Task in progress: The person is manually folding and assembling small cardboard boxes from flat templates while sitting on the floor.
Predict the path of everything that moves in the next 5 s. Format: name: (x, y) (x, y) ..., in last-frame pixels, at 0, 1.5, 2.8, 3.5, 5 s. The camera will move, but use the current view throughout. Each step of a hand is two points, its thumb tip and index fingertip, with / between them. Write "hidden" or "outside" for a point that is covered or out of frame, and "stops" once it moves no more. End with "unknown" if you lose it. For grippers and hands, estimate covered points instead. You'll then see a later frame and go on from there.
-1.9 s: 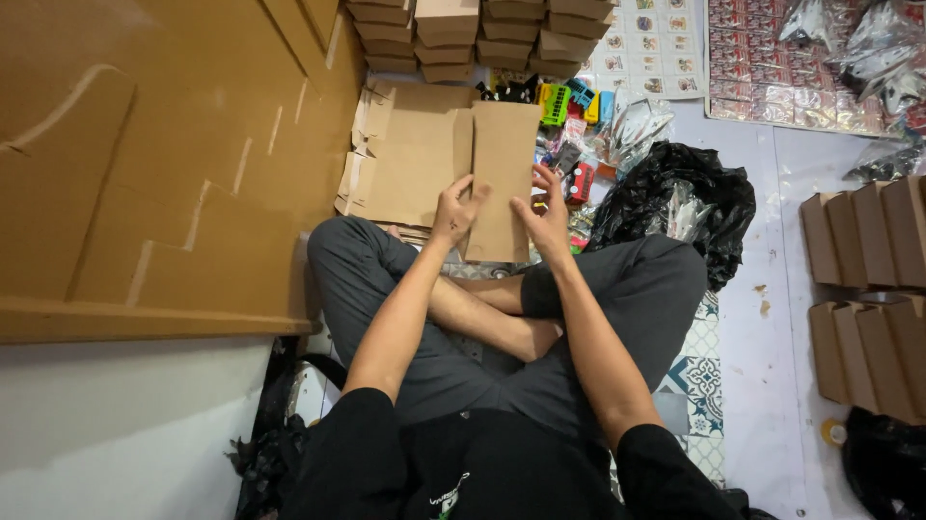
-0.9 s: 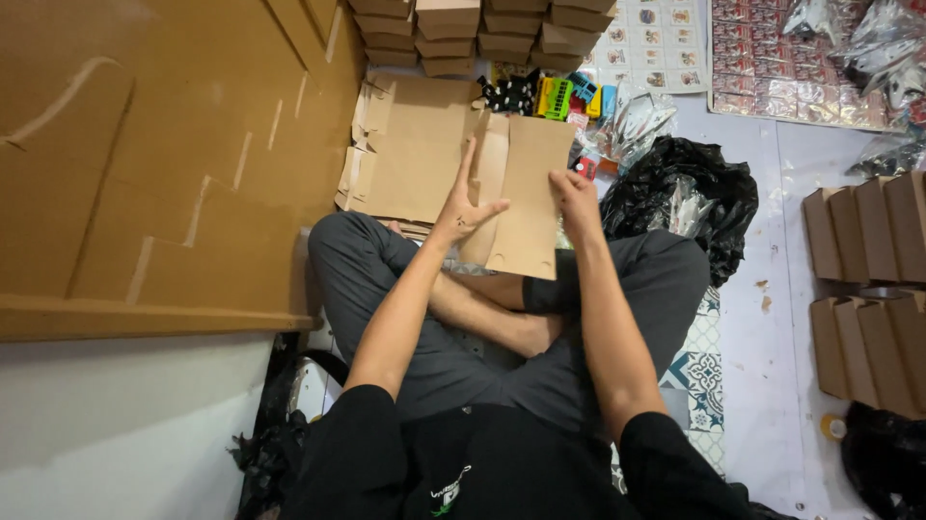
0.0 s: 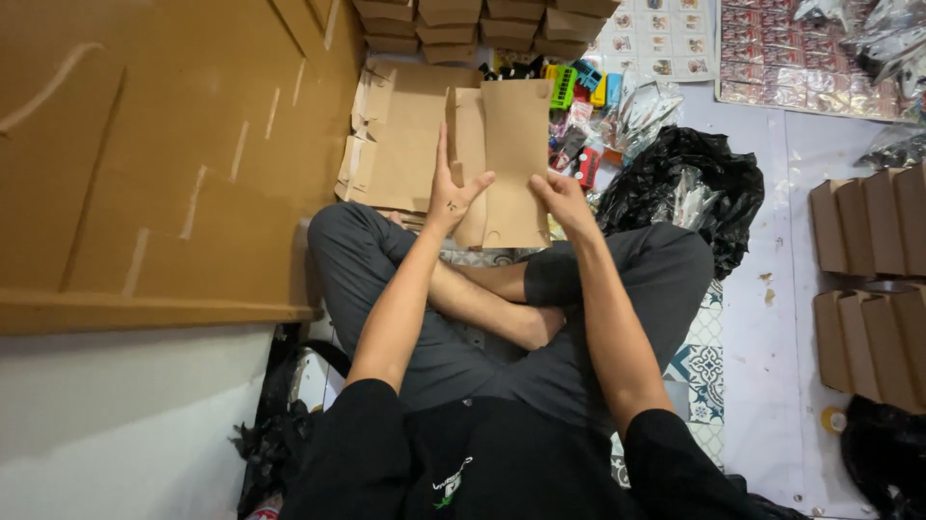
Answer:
brown cardboard box template: (503, 165) (514, 150) (516, 262) (522, 258) (519, 242)
left hand: (499, 176)/(445, 121) (431, 145)/(431, 137) (468, 178)/(486, 163) (483, 167)/(473, 170) (476, 160)/(483, 166)
right hand: (534, 178)/(531, 182) (586, 177)/(603, 142) (587, 177)/(574, 170) (568, 182)/(572, 181) (557, 190)/(562, 197)

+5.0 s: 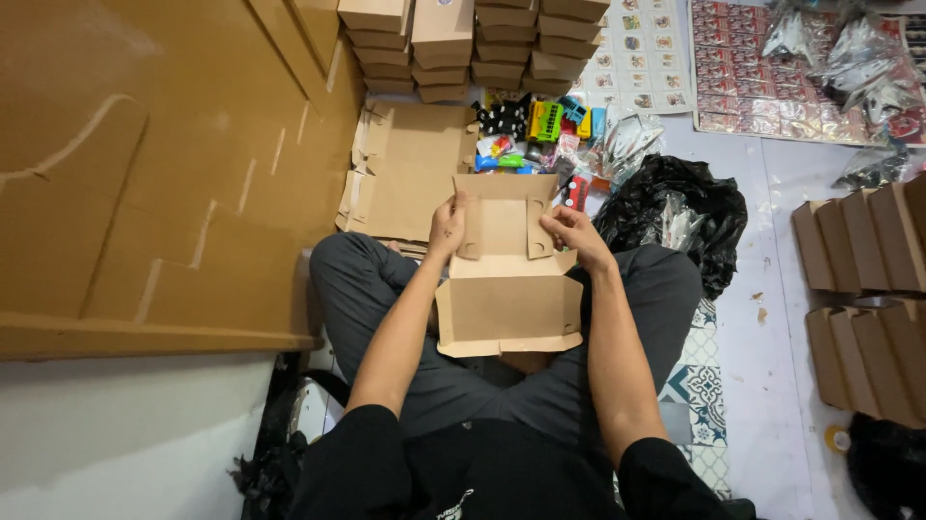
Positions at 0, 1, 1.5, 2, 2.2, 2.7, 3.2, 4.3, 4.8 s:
brown cardboard box template: (508, 267) (512, 246) (516, 256) (512, 261) (508, 250) (510, 223) (508, 203) (504, 215) (510, 223)
left hand: (463, 191)/(471, 197) (468, 198)/(476, 218) (478, 209)/(485, 212) (475, 206)/(482, 208) (469, 197)/(463, 204) (469, 201)/(458, 198) (467, 198)/(461, 191) (446, 190)/(443, 187) (471, 207)/(470, 193)
right hand: (541, 217)/(547, 224) (546, 215)/(546, 224) (557, 205)/(552, 215) (557, 204)/(551, 212) (547, 205)/(544, 214) (563, 196)/(550, 211) (550, 206)/(549, 202) (577, 192)/(553, 193) (562, 198)/(549, 198)

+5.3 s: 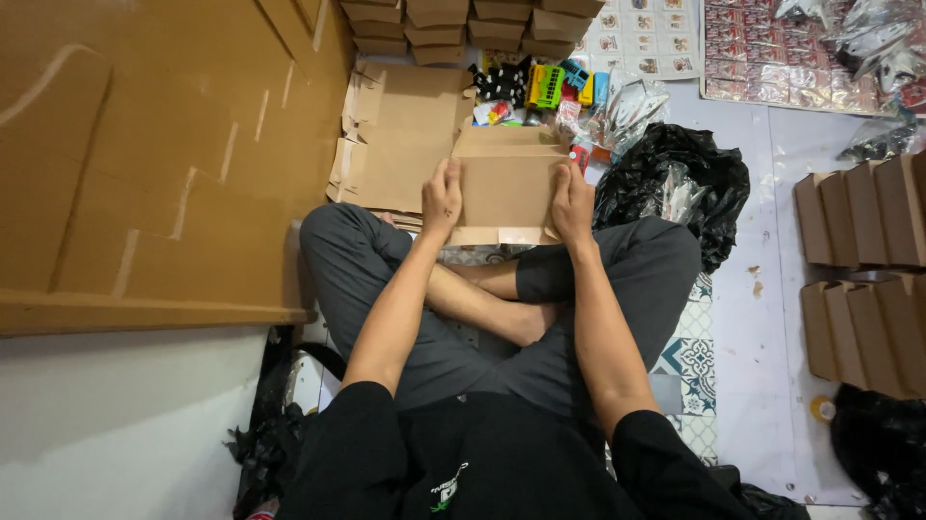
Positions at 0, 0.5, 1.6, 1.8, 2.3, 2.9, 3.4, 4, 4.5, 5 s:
brown cardboard box template: (508, 188) (522, 178) (536, 153) (532, 158) (511, 222) stops
left hand: (456, 162)/(457, 162) (481, 171)/(468, 157) (478, 177)/(467, 155) (452, 168)/(471, 147) (444, 153)/(445, 149) (456, 170)/(447, 146) (442, 159)/(434, 145) (444, 165)/(446, 149) (444, 168)/(459, 152) (472, 161)/(464, 152)
right hand: (562, 165)/(553, 176) (578, 161)/(568, 175) (567, 162)/(604, 136) (579, 159)/(608, 131) (576, 203)/(572, 174) (554, 171)/(564, 148) (567, 172)/(567, 152) (571, 165)/(579, 159) (580, 160)/(582, 155) (554, 170)/(557, 158)

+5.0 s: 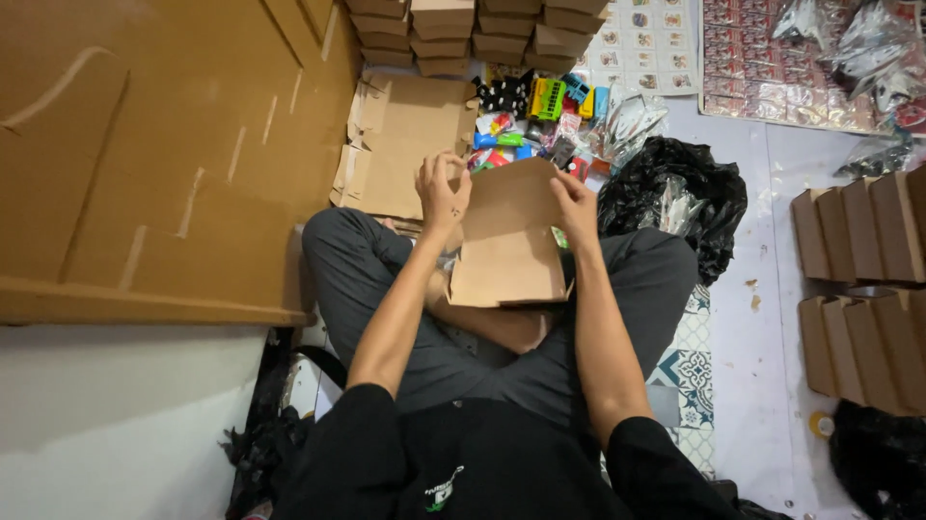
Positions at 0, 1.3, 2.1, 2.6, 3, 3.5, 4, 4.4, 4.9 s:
brown cardboard box template: (508, 235) (506, 253) (473, 241) (490, 234) (491, 233) (487, 237) stops
left hand: (470, 173)/(462, 165) (562, 175)/(558, 164) (532, 194)/(536, 192) (550, 191)/(548, 183) (550, 187)/(544, 184) (545, 189)/(540, 185) (545, 190)/(540, 185) (537, 190)/(541, 185) (537, 190)/(532, 184)
right hand: (550, 182)/(553, 170) (562, 181)/(561, 181) (541, 187)/(544, 187) (553, 183)/(555, 187) (551, 184)/(553, 187) (545, 186)/(548, 189) stops

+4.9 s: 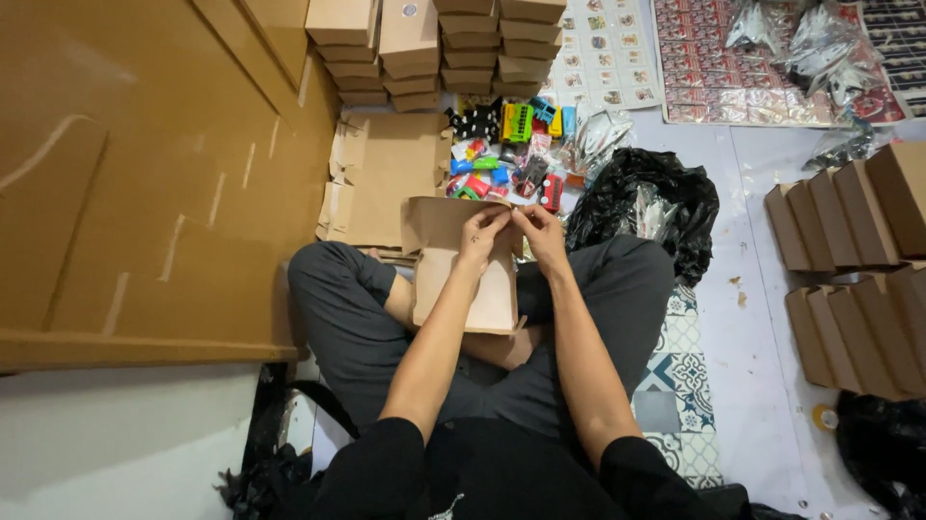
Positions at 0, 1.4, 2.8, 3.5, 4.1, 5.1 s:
brown cardboard box template: (463, 261) (459, 263) (463, 259) (462, 262) (488, 263) (469, 237)
left hand: (510, 213)/(505, 207) (503, 214)/(502, 213) (510, 205)/(511, 202) (507, 203)/(495, 224) (458, 187)/(460, 179) (382, 190)/(377, 199)
right hand: (512, 212)/(514, 215) (510, 213)/(514, 211) (511, 209)/(518, 202) (498, 229)/(510, 194) (532, 201)/(545, 186) (471, 209)/(472, 166)

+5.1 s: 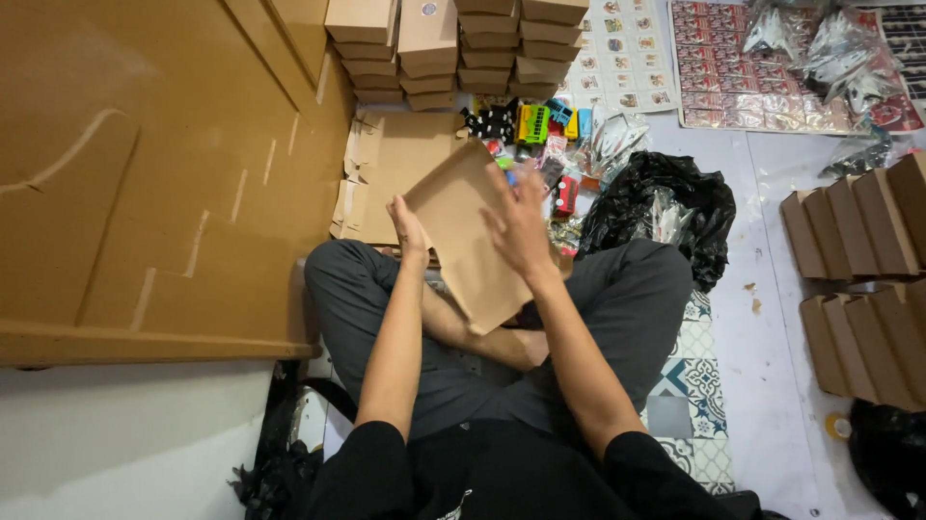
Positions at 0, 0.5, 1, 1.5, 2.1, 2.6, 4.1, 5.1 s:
brown cardboard box template: (477, 235) (517, 228) (522, 227) (519, 229) (526, 226) (526, 223) (518, 227) (518, 227)
left hand: (393, 186)/(386, 196) (471, 211)/(473, 195) (478, 226)/(472, 218) (470, 222)/(469, 220) (476, 220)/(477, 223) (478, 221)/(474, 226) (479, 221)/(482, 210) (491, 255)/(477, 198)
right hand: (483, 208)/(486, 165) (472, 226)/(471, 195) (484, 222)/(490, 200) (495, 214)/(501, 210) (493, 216)/(496, 210) (488, 219)/(486, 211) (483, 222)/(493, 209) (484, 223)/(486, 219)

